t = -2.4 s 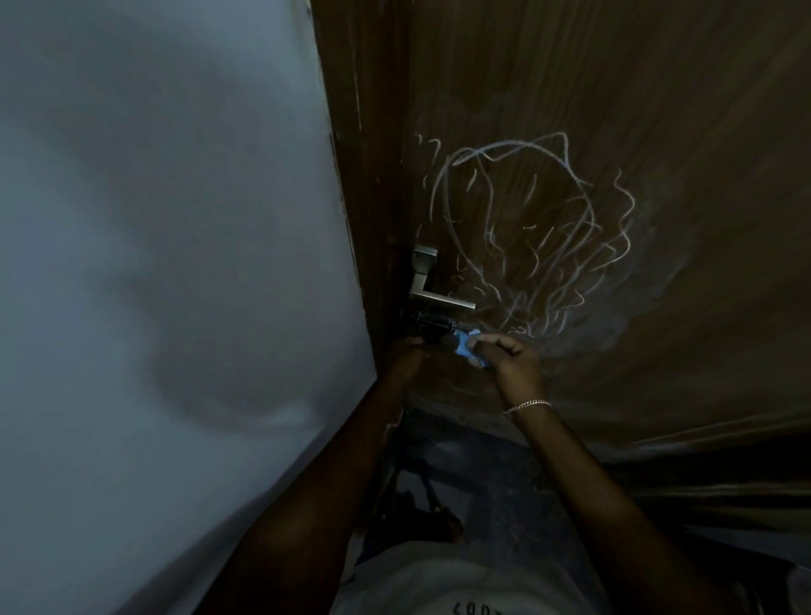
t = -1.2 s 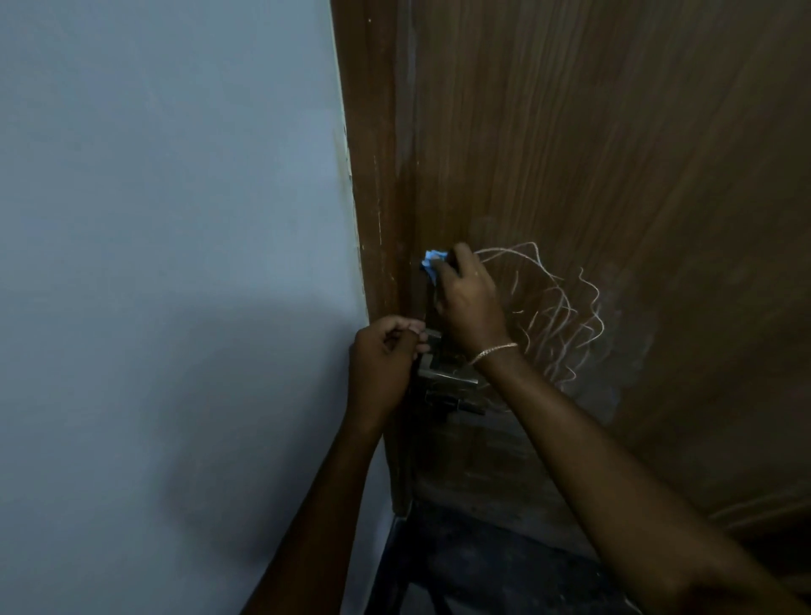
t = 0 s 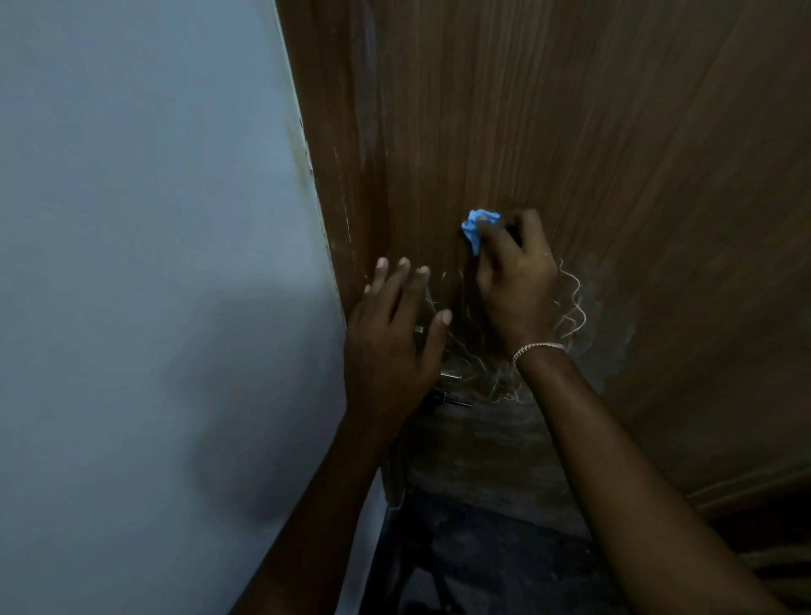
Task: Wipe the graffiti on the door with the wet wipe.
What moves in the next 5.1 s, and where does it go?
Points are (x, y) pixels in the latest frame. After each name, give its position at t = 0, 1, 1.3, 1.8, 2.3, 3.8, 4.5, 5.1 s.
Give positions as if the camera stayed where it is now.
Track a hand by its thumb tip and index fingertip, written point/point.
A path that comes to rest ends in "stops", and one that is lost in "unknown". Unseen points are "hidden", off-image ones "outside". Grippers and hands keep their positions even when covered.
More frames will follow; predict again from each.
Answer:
blue wet wipe: (479, 228) (516, 263) (515, 269) (592, 267) (594, 265) (506, 294) (470, 275) (453, 288)
left hand: (440, 311)/(419, 270) (445, 302)/(429, 268) (453, 304)/(437, 268) (462, 308)/(448, 274) (467, 307)/(456, 275) (440, 317)/(428, 291) (413, 321)/(401, 294) (400, 322)/(389, 296)
right hand: (490, 242)/(486, 223) (528, 274)/(522, 258) (530, 282)/(524, 266) (607, 280)/(602, 266) (611, 279)/(604, 266) (517, 304)/(514, 294) (475, 293)/(474, 275) (454, 305)/(457, 287)

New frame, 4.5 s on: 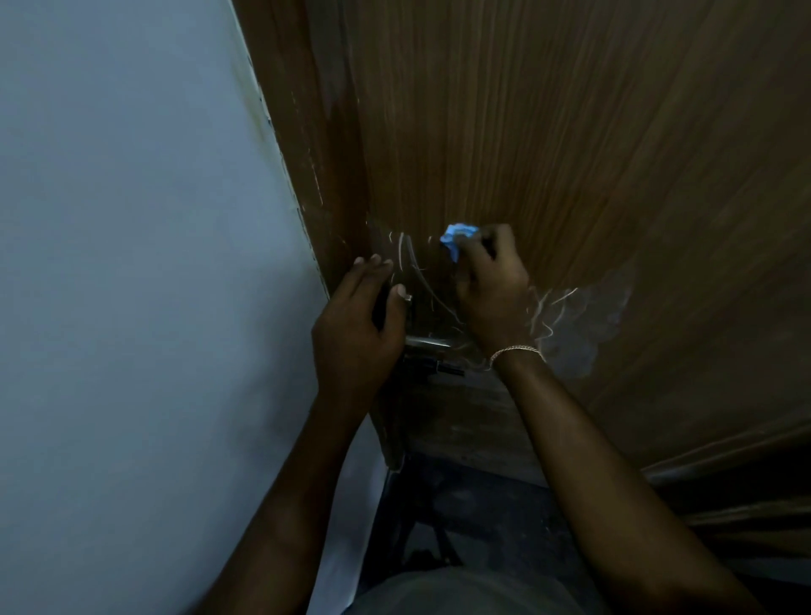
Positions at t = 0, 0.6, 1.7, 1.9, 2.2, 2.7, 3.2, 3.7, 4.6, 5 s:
blue wet wipe: (457, 238) (440, 253) (387, 255) (411, 271) (398, 282) (449, 283) (487, 275) (511, 288) (564, 311) (594, 287)
left hand: (395, 289)/(383, 261) (381, 291)/(369, 263) (376, 292)/(367, 266) (371, 290)/(363, 264) (373, 286)/(365, 261) (379, 284)/(373, 260) (386, 283)/(382, 260) (417, 283)/(413, 259) (435, 289)/(432, 267) (447, 293)/(444, 271)
right hand: (463, 258)/(462, 239) (442, 272)/(445, 252) (385, 284)/(388, 262) (413, 297)/(415, 273) (399, 306)/(398, 286) (454, 304)/(453, 283) (492, 292)/(489, 276) (520, 305)/(517, 291) (580, 327)/(573, 311) (608, 308)/(606, 297)

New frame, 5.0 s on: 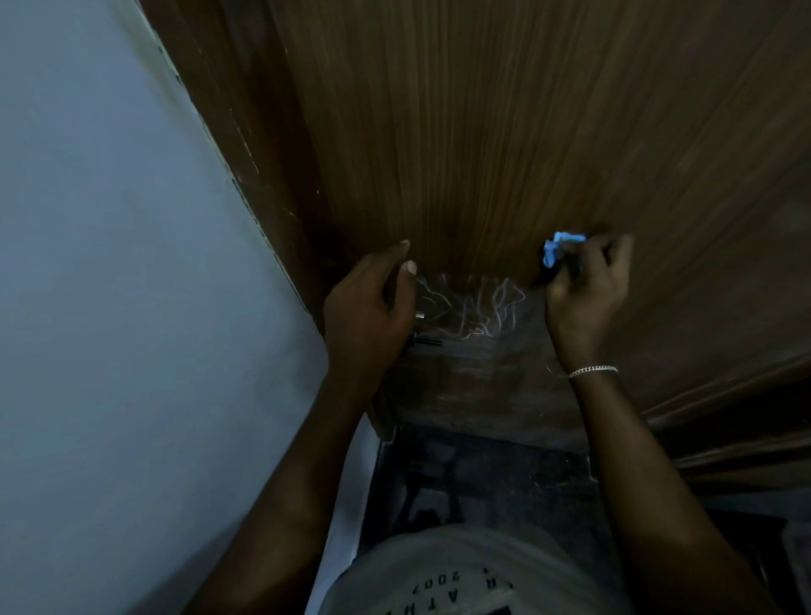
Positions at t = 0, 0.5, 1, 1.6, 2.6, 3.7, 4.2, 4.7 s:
blue wet wipe: (560, 246) (534, 287) (531, 313) (504, 278) (447, 291) (397, 293) (420, 307) (437, 297)
left hand: (405, 262)/(401, 239) (407, 270)/(402, 248) (406, 275)/(402, 255) (418, 306)/(403, 282) (340, 322)/(337, 301) (333, 327)/(330, 304) (325, 334)/(324, 310) (331, 328)/(329, 308)
right hand: (575, 267)/(572, 255) (547, 306)/(540, 291) (540, 327)/(535, 311) (511, 291)/(505, 283) (453, 306)/(451, 296) (409, 297)/(406, 295) (435, 315)/(430, 313) (452, 302)/(448, 302)

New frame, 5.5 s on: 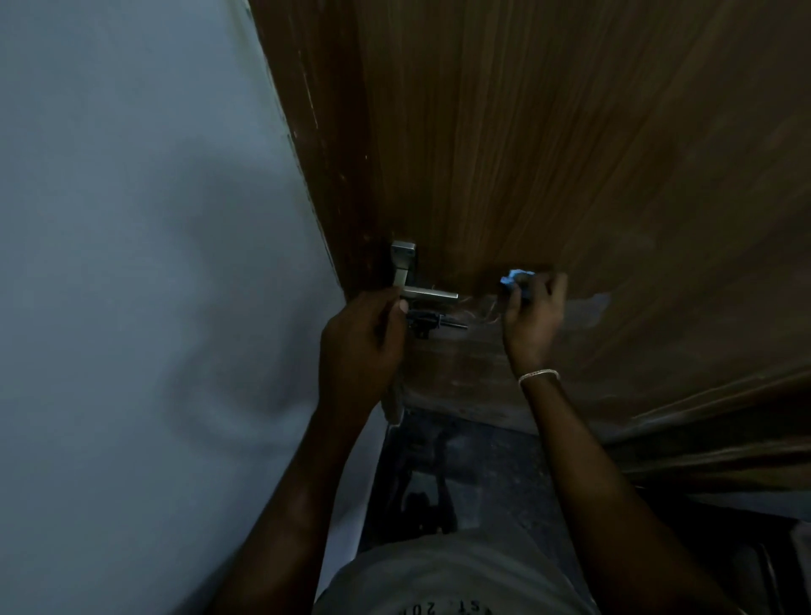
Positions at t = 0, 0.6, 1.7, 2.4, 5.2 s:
blue wet wipe: (516, 276) (579, 301) (540, 318) (504, 313) (455, 313)
left hand: (397, 302)/(401, 290) (426, 300)/(431, 290) (432, 312)/(436, 301) (420, 316)/(424, 304) (391, 314)/(399, 305)
right hand: (521, 290)/(518, 283) (588, 316)/(586, 304) (552, 326)/(550, 323) (517, 331)/(512, 317) (459, 314)/(463, 311)

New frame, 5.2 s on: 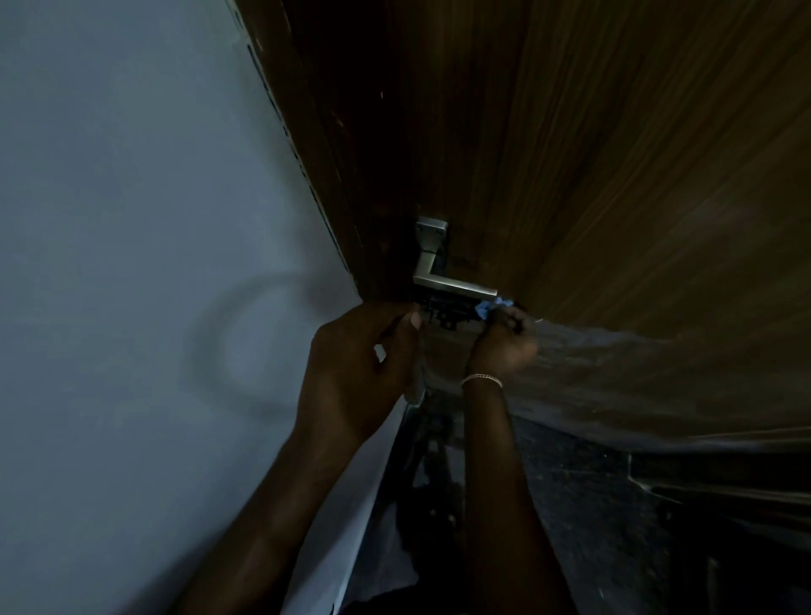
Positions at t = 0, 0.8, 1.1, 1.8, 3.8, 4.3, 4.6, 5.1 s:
blue wet wipe: (492, 307) (531, 324) (572, 333) (625, 344) hidden hidden hidden (446, 300)
left hand: (406, 319)/(418, 308) (416, 321)/(427, 311) (420, 319)/(429, 311) (435, 315)/(442, 317) unknown
right hand: (496, 309)/(501, 306) (547, 329)/(544, 323) (585, 337)/(585, 334) (638, 354)/(639, 343) unknown

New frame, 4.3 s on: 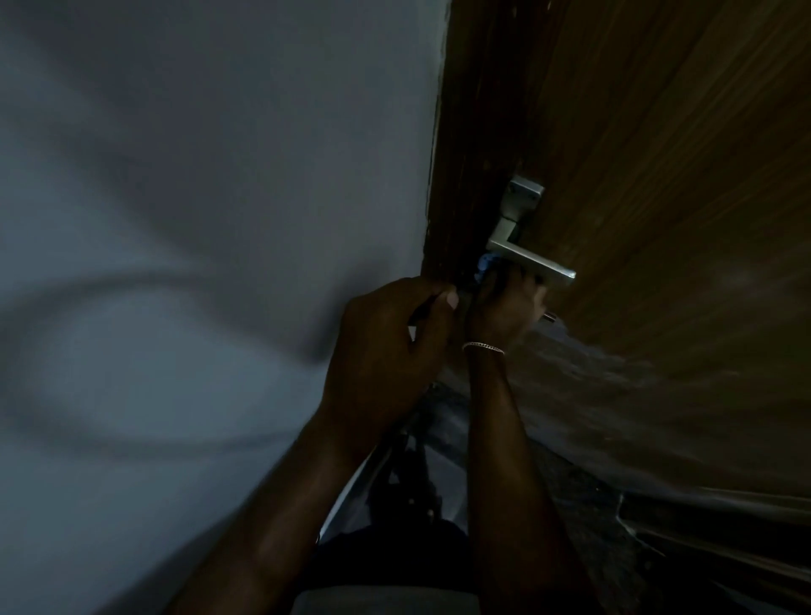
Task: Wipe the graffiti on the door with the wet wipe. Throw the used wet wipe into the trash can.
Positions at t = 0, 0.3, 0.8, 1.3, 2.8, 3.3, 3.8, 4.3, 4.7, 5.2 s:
blue wet wipe: hidden hidden (502, 282) (551, 256) (423, 579) outside outside outside outside outside

